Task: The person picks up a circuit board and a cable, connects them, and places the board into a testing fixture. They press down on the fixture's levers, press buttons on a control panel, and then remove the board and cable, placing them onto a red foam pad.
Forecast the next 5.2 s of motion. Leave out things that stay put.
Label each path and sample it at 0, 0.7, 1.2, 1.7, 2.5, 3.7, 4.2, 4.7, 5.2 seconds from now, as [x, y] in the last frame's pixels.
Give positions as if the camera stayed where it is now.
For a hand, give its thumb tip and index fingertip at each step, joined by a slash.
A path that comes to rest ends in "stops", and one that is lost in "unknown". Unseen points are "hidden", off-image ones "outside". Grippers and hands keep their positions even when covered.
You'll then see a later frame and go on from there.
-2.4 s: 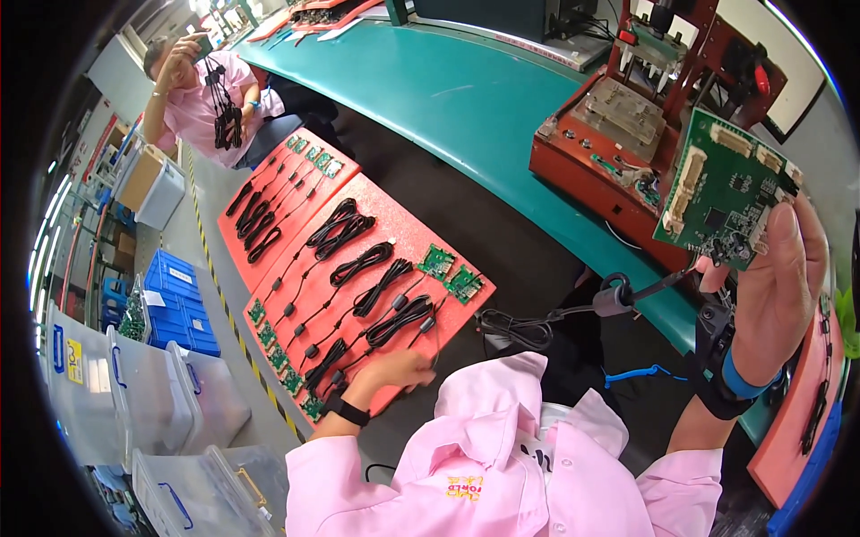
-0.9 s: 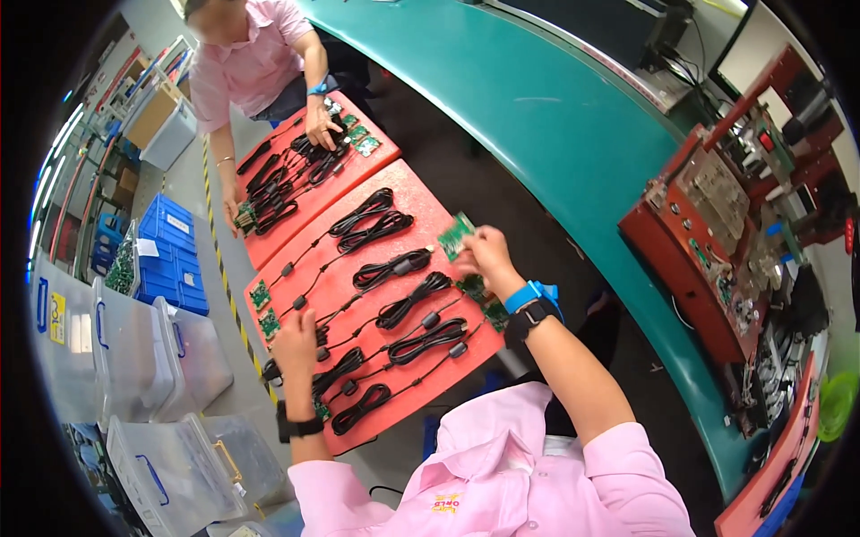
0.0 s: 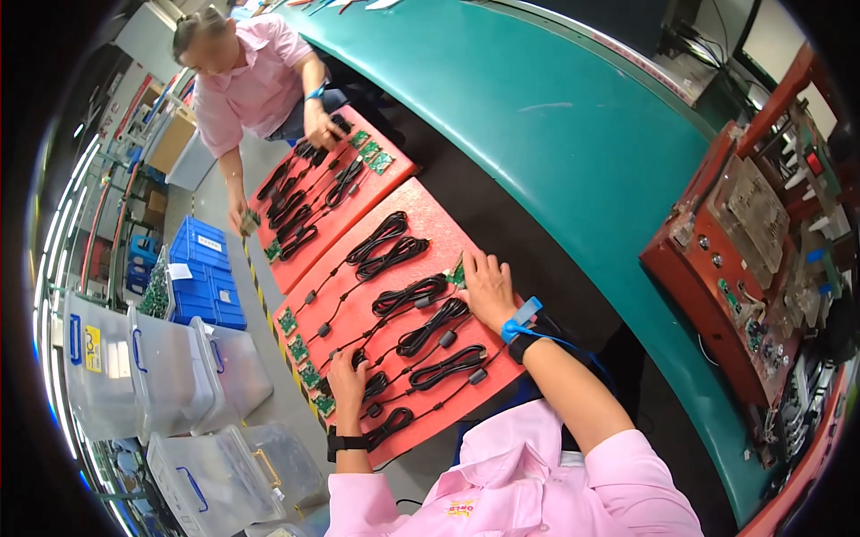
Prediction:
green circuit board with black cable: [458, 274] [474, 273] stops
green circuit board with black cable: hidden hidden hidden hidden hidden hidden [716, 402] [716, 362] [726, 209]
left hand: [369, 365]/[358, 349] [427, 325]/[420, 305] [485, 290]/[475, 263] [478, 287]/[469, 270] [707, 439]/[698, 434] [747, 514]/[784, 439] [682, 427]/[763, 360] [676, 386]/[756, 346] [690, 225]/[752, 200]
right hand: [467, 290]/[475, 261] [492, 308]/[502, 273] [495, 322]/[508, 286] [526, 373]/[530, 344] unknown

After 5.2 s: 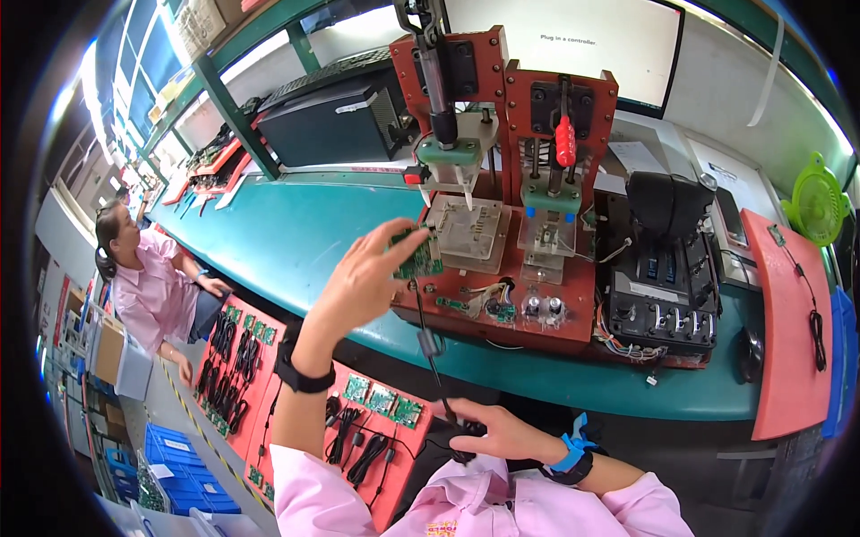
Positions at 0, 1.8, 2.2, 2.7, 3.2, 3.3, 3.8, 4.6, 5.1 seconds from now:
green circuit board with black cable: [417, 252] [451, 222] [452, 225] [459, 222] [462, 224] [463, 226] [455, 227] stops
left hand: [400, 282]/[427, 232] outside/[409, 6] [390, 396]/[395, 391] [394, 417]/[382, 391] [393, 383]/[392, 365] [386, 363]/[385, 350] [379, 310]/[386, 312] [406, 285]/[403, 271] [414, 277]/[408, 271]
right hand: [452, 435]/[439, 405] [478, 442]/[474, 421] [472, 431]/[480, 435] [455, 432]/[446, 419] [425, 420]/[417, 411] [428, 419]/[422, 412] [486, 400]/[486, 396] unknown

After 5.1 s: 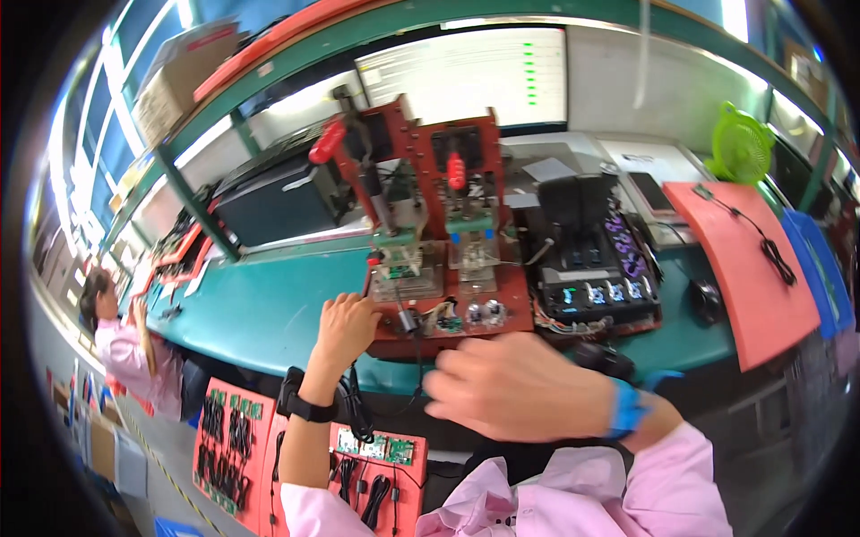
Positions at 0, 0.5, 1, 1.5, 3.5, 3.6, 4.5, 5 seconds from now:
left hand: [378, 316]/[372, 312] [366, 325]/[373, 303] [359, 314]/[356, 312] [354, 314]/[353, 311] [357, 371]/[340, 381] [361, 359]/[345, 370] [364, 364]/[350, 386] [362, 356]/[344, 365]
right hand: [457, 410]/[460, 394] [371, 323]/[377, 317] [368, 316]/[374, 314] [369, 318]/[375, 314] [459, 406]/[461, 403] [461, 404]/[462, 399] [470, 406]/[466, 401] [476, 409]/[475, 405]

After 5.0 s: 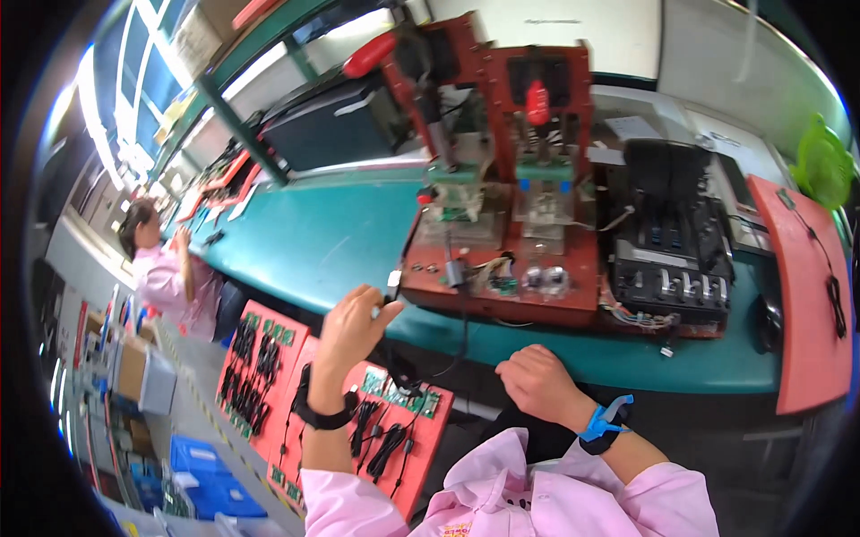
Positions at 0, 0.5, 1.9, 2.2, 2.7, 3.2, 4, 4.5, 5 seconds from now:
green circuit board with black cable: [457, 211] [450, 208] [457, 211] [455, 201] [456, 199] [404, 240] [526, 423] [538, 407] [549, 431]
red-handled fixture clamp lever: [370, 55] [370, 55] [351, 54] outside outside outside hidden hidden hidden
left hand: [393, 305]/[372, 313] [416, 254]/[405, 255] [303, 42]/[301, 23] outside [399, 230]/[411, 199] [396, 275]/[387, 245] [556, 414]/[557, 374] [532, 435]/[517, 381] [537, 463]/[532, 406]
right hand: [506, 381]/[506, 378] [450, 330]/[454, 326] [469, 376]/[457, 338] [471, 389]/[448, 345] [464, 359]/[436, 304] [478, 405]/[464, 377] [548, 431]/[524, 424] [559, 419]/[546, 421] [567, 445]/[549, 439]

